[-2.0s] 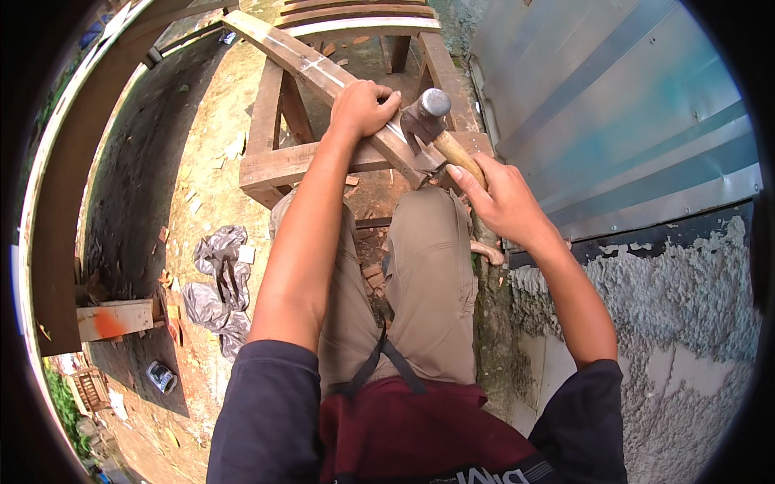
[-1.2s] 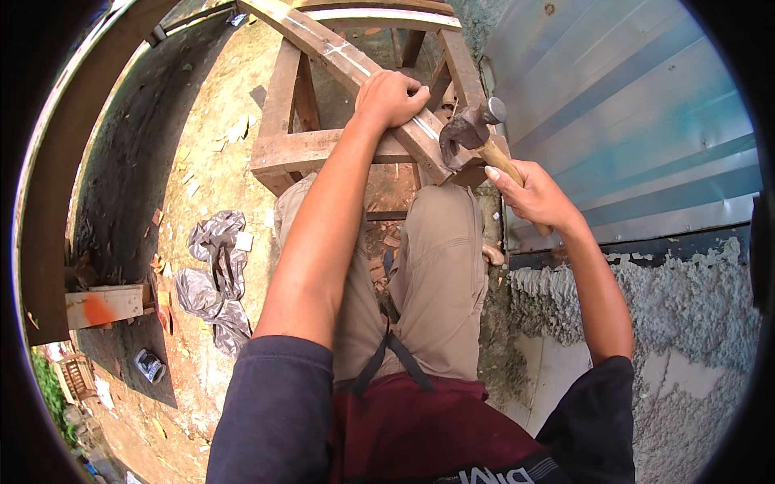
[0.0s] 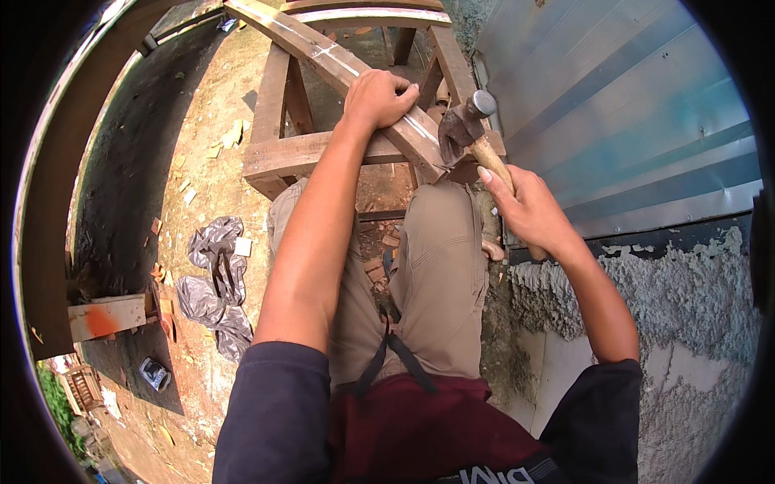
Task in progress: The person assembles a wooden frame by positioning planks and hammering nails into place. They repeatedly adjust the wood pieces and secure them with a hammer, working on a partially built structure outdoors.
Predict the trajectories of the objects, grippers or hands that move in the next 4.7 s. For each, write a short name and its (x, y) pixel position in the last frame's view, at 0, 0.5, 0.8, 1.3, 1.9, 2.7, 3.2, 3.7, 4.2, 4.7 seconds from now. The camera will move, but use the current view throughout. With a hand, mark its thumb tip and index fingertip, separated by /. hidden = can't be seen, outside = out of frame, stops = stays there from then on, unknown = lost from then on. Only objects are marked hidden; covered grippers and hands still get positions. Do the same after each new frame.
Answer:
claw hammer with wooden handle: (482, 150) (469, 148) (484, 189) (435, 146) (447, 135) (472, 158) (449, 137) (440, 148) (445, 143) (431, 141)
right hand: (483, 176)/(499, 199) (474, 174)/(491, 196) (491, 213)/(507, 231) (440, 163)/(480, 178) (457, 153)/(488, 173) (487, 180)/(496, 187) (459, 153)/(477, 164) (455, 169)/(470, 177) (462, 160)/(480, 174) (451, 154)/(449, 144)

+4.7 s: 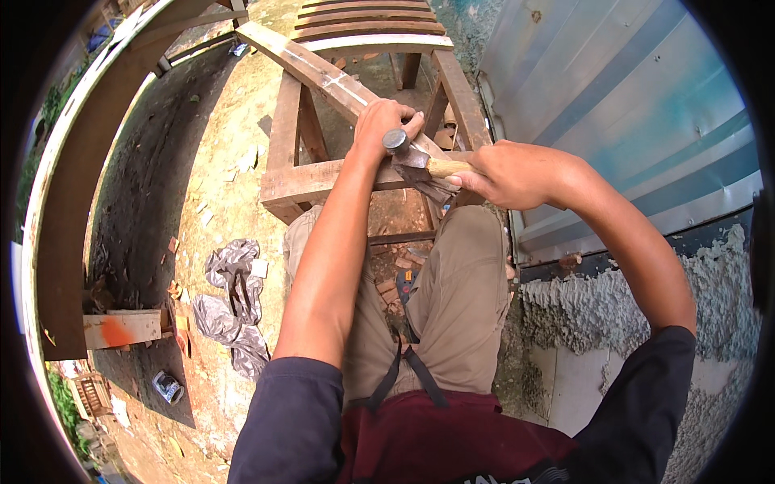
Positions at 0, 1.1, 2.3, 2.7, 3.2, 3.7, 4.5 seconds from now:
claw hammer with wooden handle: (438, 167) (456, 161) (556, 240) (528, 242) (513, 258) (586, 262) (467, 306)
long wooden plank with white marks: (344, 91) (346, 91) (348, 97) (357, 100) (361, 107) (369, 110) (402, 133)
left hand: (421, 118)/(411, 120) (421, 117)/(410, 120) (422, 124)/(410, 124) (450, 176)/(442, 152) (445, 185)/(446, 152) (449, 176)/(443, 150) (460, 279)/(456, 273)
right hand: (457, 180)/(456, 169) (466, 176)/(464, 170) (496, 237)/(498, 234) (486, 241)/(493, 233) (492, 253)/(491, 260) (555, 254)/(548, 262) (447, 311)/(453, 309)

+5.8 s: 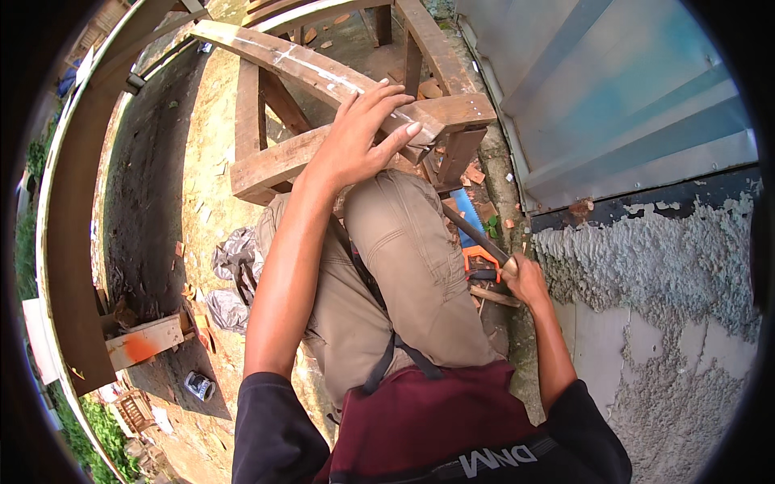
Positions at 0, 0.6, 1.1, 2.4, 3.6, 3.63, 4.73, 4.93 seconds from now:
claw hammer with wooden handle: (487, 294) (487, 294) (487, 294) hidden (479, 293) (479, 294) (435, 117) (426, 100)
machete with wooden handle: (480, 238) (473, 249) (470, 273) (463, 262) (480, 233) (480, 233) hidden hidden
left hand: (410, 125)/(407, 100) (423, 93)/(410, 100) (425, 88)/(414, 97) (421, 80)/(413, 97) (415, 114)/(403, 108) (414, 113)/(403, 108) (419, 74)/(403, 85) (421, 74)/(402, 81)
right hand: (502, 271)/(513, 262) (517, 316)/(523, 283) (519, 329)/(520, 294) (479, 334)/(488, 300) (475, 296)/(477, 283) (476, 299)/(478, 287) (475, 162)/(462, 119) (472, 143)/(447, 96)

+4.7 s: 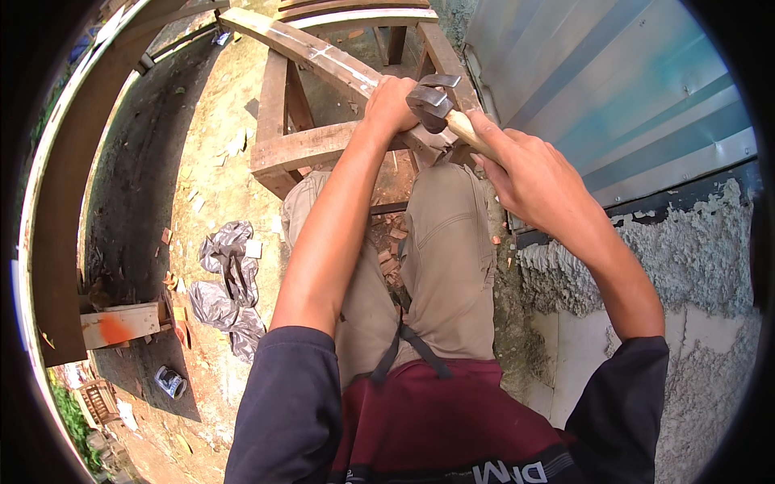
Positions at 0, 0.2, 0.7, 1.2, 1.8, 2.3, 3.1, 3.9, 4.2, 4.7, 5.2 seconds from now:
claw hammer with wooden handle: (460, 123) (454, 109) (456, 125) (446, 127) (489, 134) (517, 140) (500, 160) (527, 157) (522, 177) (574, 195) (493, 197)
long wooden plank with white marks: (337, 65) (335, 65) (336, 66) (337, 66) (340, 67) (346, 67) (346, 65) (344, 65) (345, 66) (351, 65) (355, 62)
left hand: (439, 90)/(421, 99) (440, 91)/(421, 95) (441, 90)/(425, 97) (442, 90)/(427, 101) (443, 88)/(428, 99) (437, 101)/(422, 106) (429, 109)/(422, 111) stops
right hand: (490, 162)/(483, 127) (491, 146)/(473, 106) (502, 150)/(481, 123) (498, 158)/(473, 124) (505, 159)/(500, 121) (513, 178)/(523, 153) (508, 191)/(519, 152) (516, 188)/(540, 153) (509, 202)/(528, 175) (542, 205)/(541, 193) (482, 216)/(495, 195)

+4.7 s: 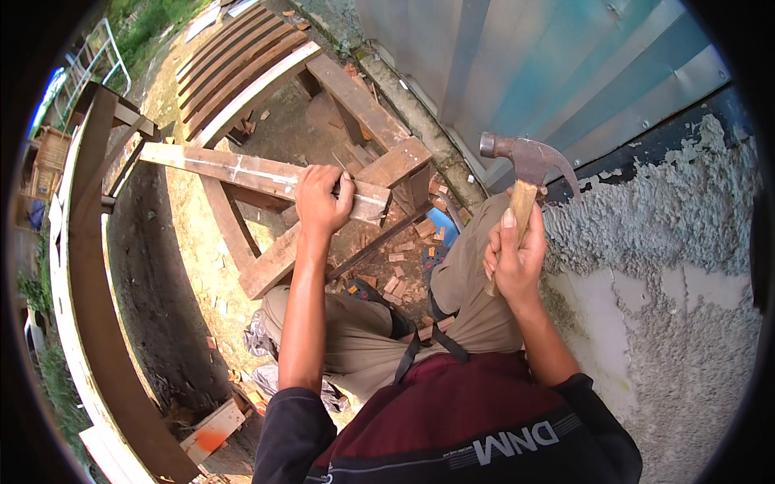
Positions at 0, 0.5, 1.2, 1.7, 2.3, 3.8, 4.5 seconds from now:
claw hammer with wooden handle: (523, 196) (443, 236) (445, 236) (479, 238) (458, 238) (474, 224) (465, 225)
long wooden plank with white marks: (264, 175) (265, 172) (265, 171) (265, 171) (263, 170) (261, 139) (157, 278)
left hand: (347, 175)/(342, 178) (348, 175)/(342, 178) (347, 176)/(343, 177) (348, 175)/(343, 177) (354, 175)/(345, 174) (363, 94)/(331, 127) (137, 351)/(112, 309)
right hand: (492, 226)/(491, 204) (441, 256)/(447, 227) (441, 256)/(448, 229) (456, 262)/(470, 227) (446, 258)/(455, 232) (465, 241)/(470, 221) (455, 242)/(460, 223)

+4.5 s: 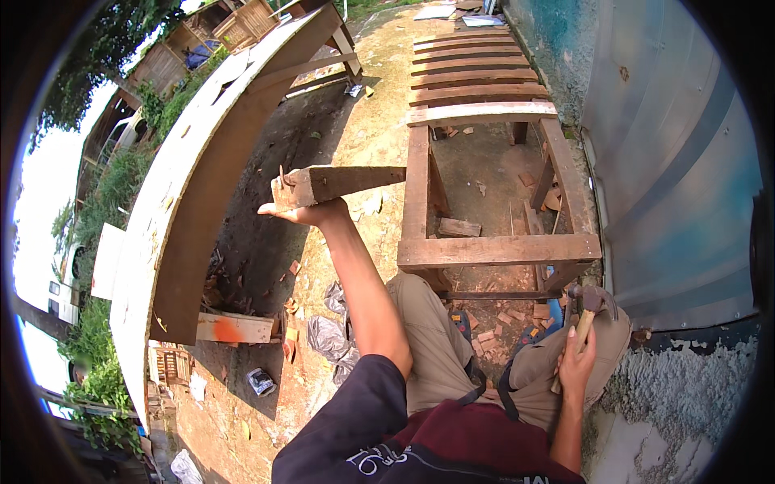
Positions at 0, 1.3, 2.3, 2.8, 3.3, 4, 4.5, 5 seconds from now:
claw hammer with wooden handle: (586, 322) (576, 308) (559, 293) (561, 307) (544, 314) (562, 321) (574, 336) (583, 341)
long wooden plank with white marks: (333, 183) (424, 208) (428, 216) (409, 226) (381, 280) (368, 268) (403, 271) (431, 253)
left hand: (259, 218)/(270, 169) (443, 128)/(449, 153) (352, 263)/(370, 259) (353, 262)/(359, 263) (323, 299)/(331, 304) (319, 277)/(321, 275) (371, 276)/(371, 273) (369, 276)/(377, 269)
right hand: (573, 329)/(582, 319) (561, 319)/(568, 307) (536, 306)/(548, 287) (542, 325)/(549, 306) (530, 331)/(538, 312) (547, 333)/(553, 319) (560, 346)/(563, 337) (569, 349)/(574, 336)

